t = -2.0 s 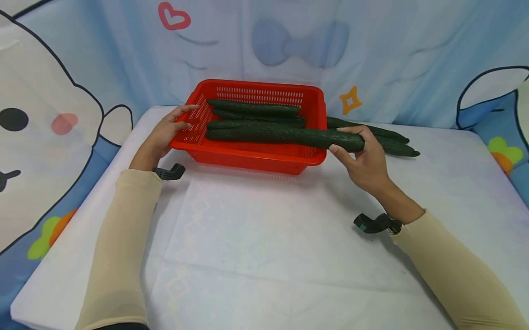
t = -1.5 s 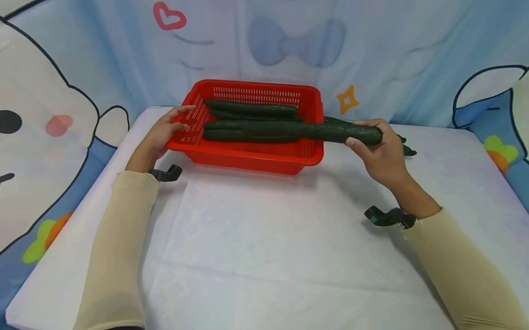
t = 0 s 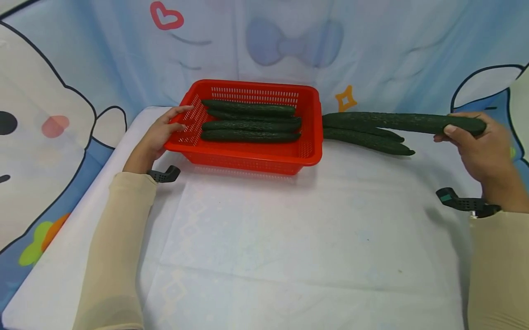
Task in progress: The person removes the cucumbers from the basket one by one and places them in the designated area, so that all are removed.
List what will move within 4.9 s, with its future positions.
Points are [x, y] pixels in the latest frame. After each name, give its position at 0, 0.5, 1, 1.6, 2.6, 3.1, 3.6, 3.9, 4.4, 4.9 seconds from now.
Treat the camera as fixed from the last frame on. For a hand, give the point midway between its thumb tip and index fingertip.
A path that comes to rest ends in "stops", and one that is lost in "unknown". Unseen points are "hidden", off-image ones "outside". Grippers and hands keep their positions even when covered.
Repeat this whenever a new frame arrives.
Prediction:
long dark green cucumber: [403, 121] [381, 136] [375, 139] [374, 141] [367, 149] [364, 150] [363, 150] [364, 150] [394, 155] [394, 155]
right hand: [451, 124] [422, 136] [414, 138] [412, 142] [406, 153] [405, 155] [404, 154] [405, 155] [405, 147] [375, 142]

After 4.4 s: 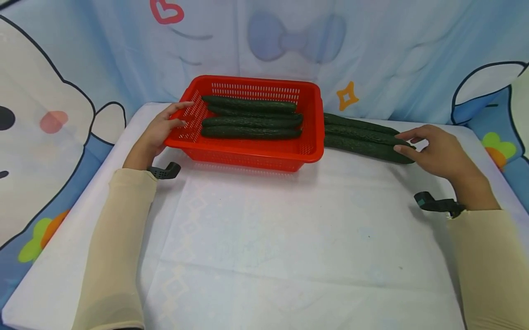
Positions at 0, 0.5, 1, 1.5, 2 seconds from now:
right hand: [407, 144] [376, 140] [326, 123] [302, 112] [300, 108]

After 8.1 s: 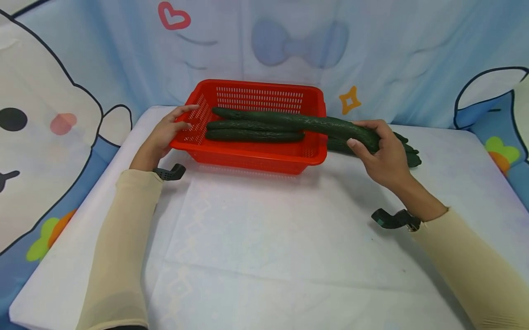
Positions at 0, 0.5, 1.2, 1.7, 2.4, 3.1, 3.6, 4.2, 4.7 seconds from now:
long dark green cucumber: hidden [336, 134] [383, 127] [406, 133] [378, 150] [372, 155] [370, 158] [368, 160] [366, 160]

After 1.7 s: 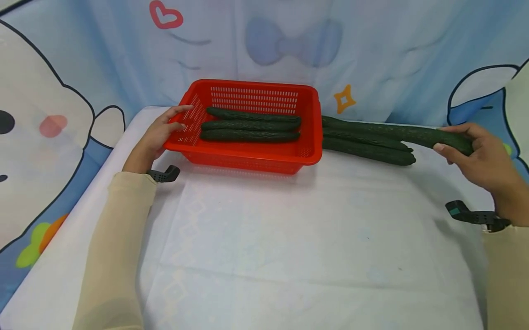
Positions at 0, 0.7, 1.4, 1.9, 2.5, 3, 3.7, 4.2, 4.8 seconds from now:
long dark green cucumber: [398, 132] [371, 149] [365, 154] [364, 157] [361, 159] [359, 160] [378, 166] stops
right hand: [443, 139] [407, 151] [398, 157] [396, 165] [395, 167] [393, 167] [396, 163] [376, 164] [317, 152]

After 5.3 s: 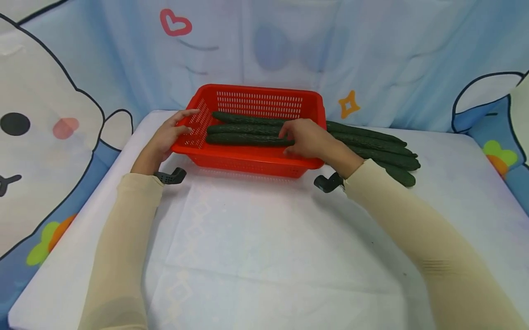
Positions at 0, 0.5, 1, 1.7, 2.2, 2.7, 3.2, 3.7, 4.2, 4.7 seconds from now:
long dark green cucumber: [255, 140] [254, 140] [254, 141] [252, 150] [252, 152] [253, 151] [251, 149] [252, 146] [253, 138] [256, 130]
right hand: [296, 147] [291, 146] [290, 145] [289, 150] [289, 156] [291, 153] [282, 150] [280, 144] [279, 138] [282, 133]

